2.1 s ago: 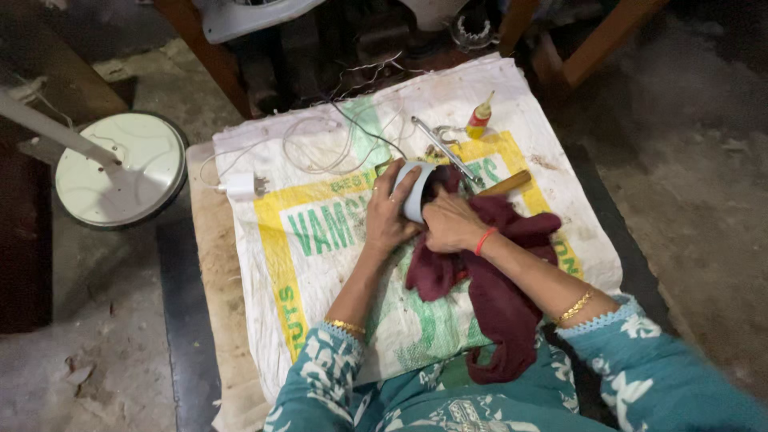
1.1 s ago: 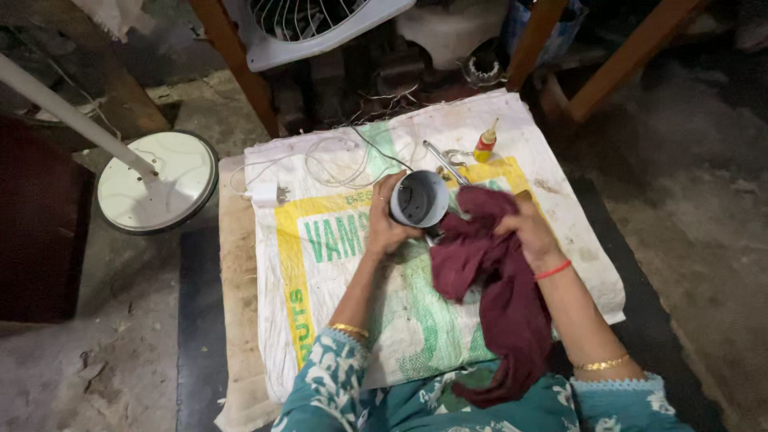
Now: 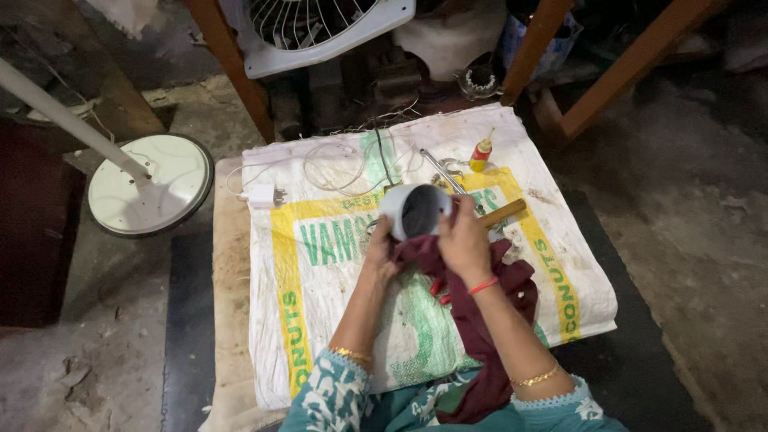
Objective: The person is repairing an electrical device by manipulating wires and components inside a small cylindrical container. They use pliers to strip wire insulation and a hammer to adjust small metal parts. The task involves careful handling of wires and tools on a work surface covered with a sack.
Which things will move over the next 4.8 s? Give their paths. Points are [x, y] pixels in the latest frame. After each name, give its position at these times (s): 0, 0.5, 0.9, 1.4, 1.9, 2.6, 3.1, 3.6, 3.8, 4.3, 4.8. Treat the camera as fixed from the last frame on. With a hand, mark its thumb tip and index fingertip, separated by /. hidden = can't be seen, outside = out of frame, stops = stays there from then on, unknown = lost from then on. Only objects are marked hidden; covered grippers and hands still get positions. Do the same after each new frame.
grey cylindrical container: [416, 212] [385, 203] [398, 207] [403, 210] [400, 212] [405, 210] [406, 214] [406, 225] [409, 230] [402, 217] [396, 213]
maroon cloth: [480, 302] [436, 273] [421, 306] [422, 303] [533, 261] [545, 259] stops
left hand: [375, 213]/[390, 214] [369, 203]/[403, 201] [371, 212]/[391, 208] [376, 218]/[387, 209] [369, 199]/[392, 195] [388, 206]/[402, 200] [376, 202]/[393, 195] [378, 200]/[415, 203] [369, 205]/[412, 217] [412, 247]/[373, 193] [407, 221]/[376, 189]
right hand: [443, 215]/[457, 201] [409, 213]/[419, 205] [386, 247]/[384, 214] [397, 252]/[386, 213] [507, 234]/[510, 193] [404, 219]/[406, 216] [420, 225]/[425, 223] [403, 195]/[411, 190] [407, 188]/[413, 188] [404, 197]/[410, 196] [398, 196]/[401, 200]

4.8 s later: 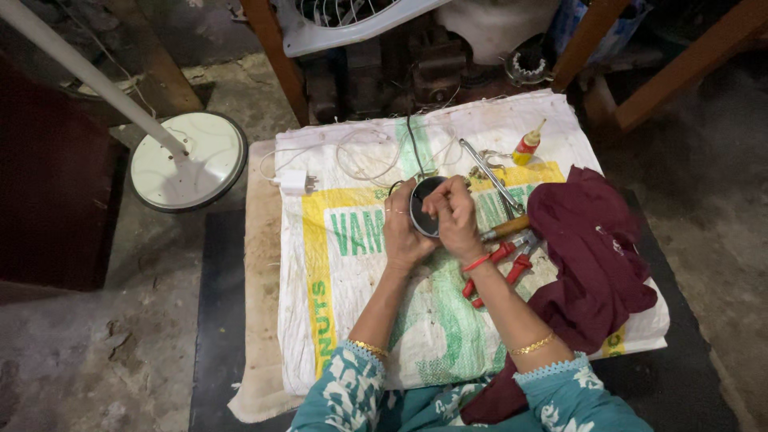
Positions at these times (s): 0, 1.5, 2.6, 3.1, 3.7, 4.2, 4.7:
grey cylindrical container: [428, 208] [440, 224] stops
left hand: [441, 218]/[409, 183] [447, 203]/[441, 195] [439, 196]/[433, 195] [442, 197]/[436, 196] stops
right hand: [433, 191]/[435, 196] [454, 187]/[454, 166] [468, 169]/[476, 156] [453, 190]/[453, 177] [480, 161]/[483, 159] [451, 185]/[457, 181] [474, 148]/[479, 144]

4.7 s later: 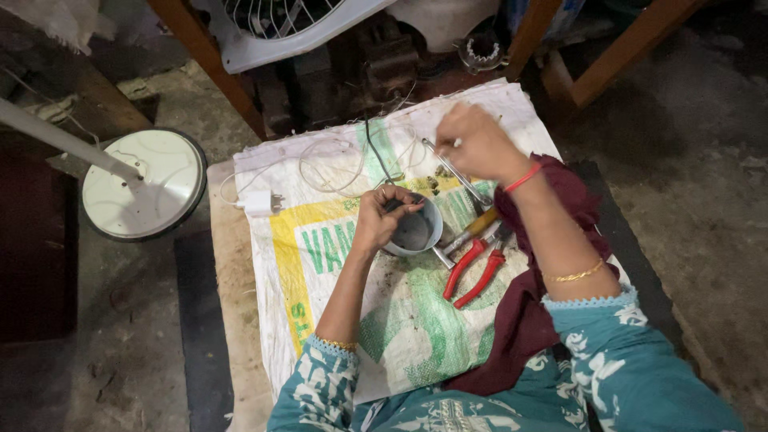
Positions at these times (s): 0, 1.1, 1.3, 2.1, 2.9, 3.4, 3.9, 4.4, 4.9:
right hand: [433, 156]/[438, 151] [432, 189]/[438, 199] [452, 182]/[451, 175] [426, 193]/[436, 195] [425, 207]/[426, 199] [429, 186]/[428, 185] [419, 196]/[420, 190] [407, 178]/[422, 190] [417, 198]/[416, 191]

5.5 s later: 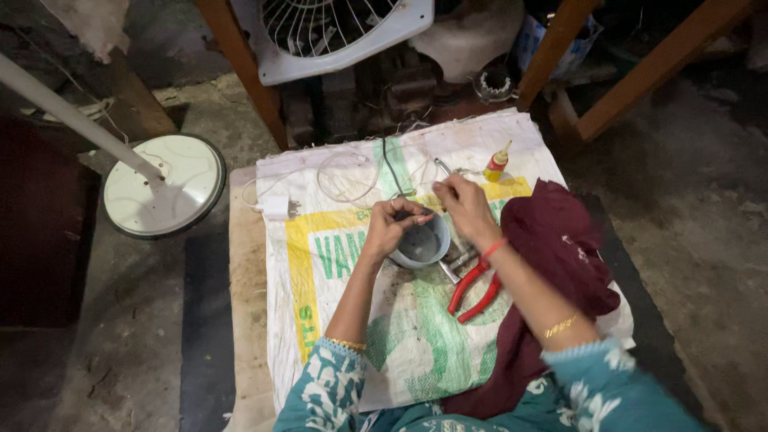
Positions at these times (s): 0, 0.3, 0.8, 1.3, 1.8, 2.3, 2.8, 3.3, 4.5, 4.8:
grey cylindrical container: [420, 241] [422, 234] [423, 237] [426, 236] [462, 216] stops
black cable: [389, 166] [392, 164] [408, 171] [401, 179] [410, 201] [417, 210] [418, 217] [407, 216] [420, 221] [422, 213]
white string strands: hidden hidden [412, 85] [399, 85] [429, 158] [454, 220] [444, 213] [396, 124] [378, 143] hidden
left hand: [423, 218]/[421, 215] [404, 184]/[402, 178] [411, 98]/[407, 108] [389, 124]/[399, 105] [374, 161]/[394, 158] [456, 246]/[460, 222] [443, 238]/[447, 219] [413, 256]/[419, 252] [435, 254]/[443, 251] [436, 232]/[439, 233]
right hand: [434, 186]/[443, 197] [438, 232]/[444, 221] [445, 233]/[444, 223] [450, 228]/[455, 231] [483, 196]/[480, 188] [467, 205]/[451, 215] [459, 183]/[449, 193] [442, 110]/[448, 118] [440, 227]/[439, 216] [469, 237]/[479, 230]

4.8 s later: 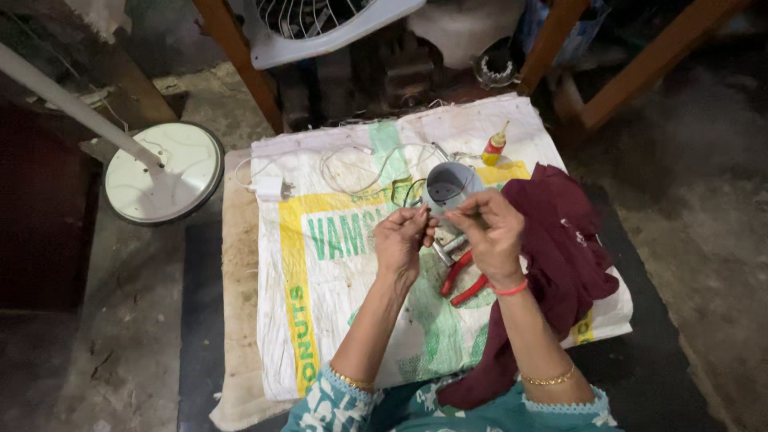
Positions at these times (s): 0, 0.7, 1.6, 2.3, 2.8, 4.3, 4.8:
left hand: [424, 210]/[426, 211] [451, 230]/[451, 230] [446, 237]/[447, 235] [449, 232]/[450, 230] [443, 236]/[438, 238] [450, 244]/[453, 235] [391, 225]/[390, 226]
right hand: [453, 213]/[464, 207] [448, 217]/[448, 214] [465, 205]/[466, 204] [464, 195]/[465, 195] [464, 229]/[464, 226] [498, 206]/[492, 214] [493, 205]/[496, 208]

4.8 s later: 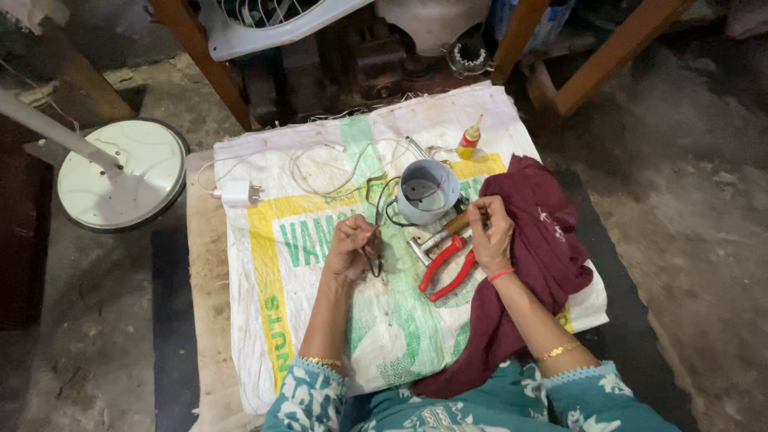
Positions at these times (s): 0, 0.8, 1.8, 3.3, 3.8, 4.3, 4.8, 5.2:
grey cylindrical container: [427, 192] [427, 192] [431, 153] [434, 193] [432, 193] [437, 192] [408, 200] [407, 201]
black cable: [379, 204] [375, 206] [323, 143] [349, 165] [362, 157] stops
short bent wire piece: [371, 185] [371, 185] [371, 185] [484, 181] [484, 176] [492, 177] [507, 187] [508, 189]
left hand: [367, 232]/[366, 233] [361, 233]/[354, 247] [215, 150]/[220, 164] [395, 234]/[381, 242] [429, 227]/[383, 164] [455, 226]/[411, 164] [404, 223]/[381, 162] [411, 227]/[379, 164]
right hand: [473, 206]/[476, 208] [451, 199]/[466, 197] [408, 186]/[414, 186] [476, 206]/[481, 191] [475, 208]/[477, 200] [478, 208]/[479, 193] [476, 208]/[479, 200] [474, 209]/[476, 203]

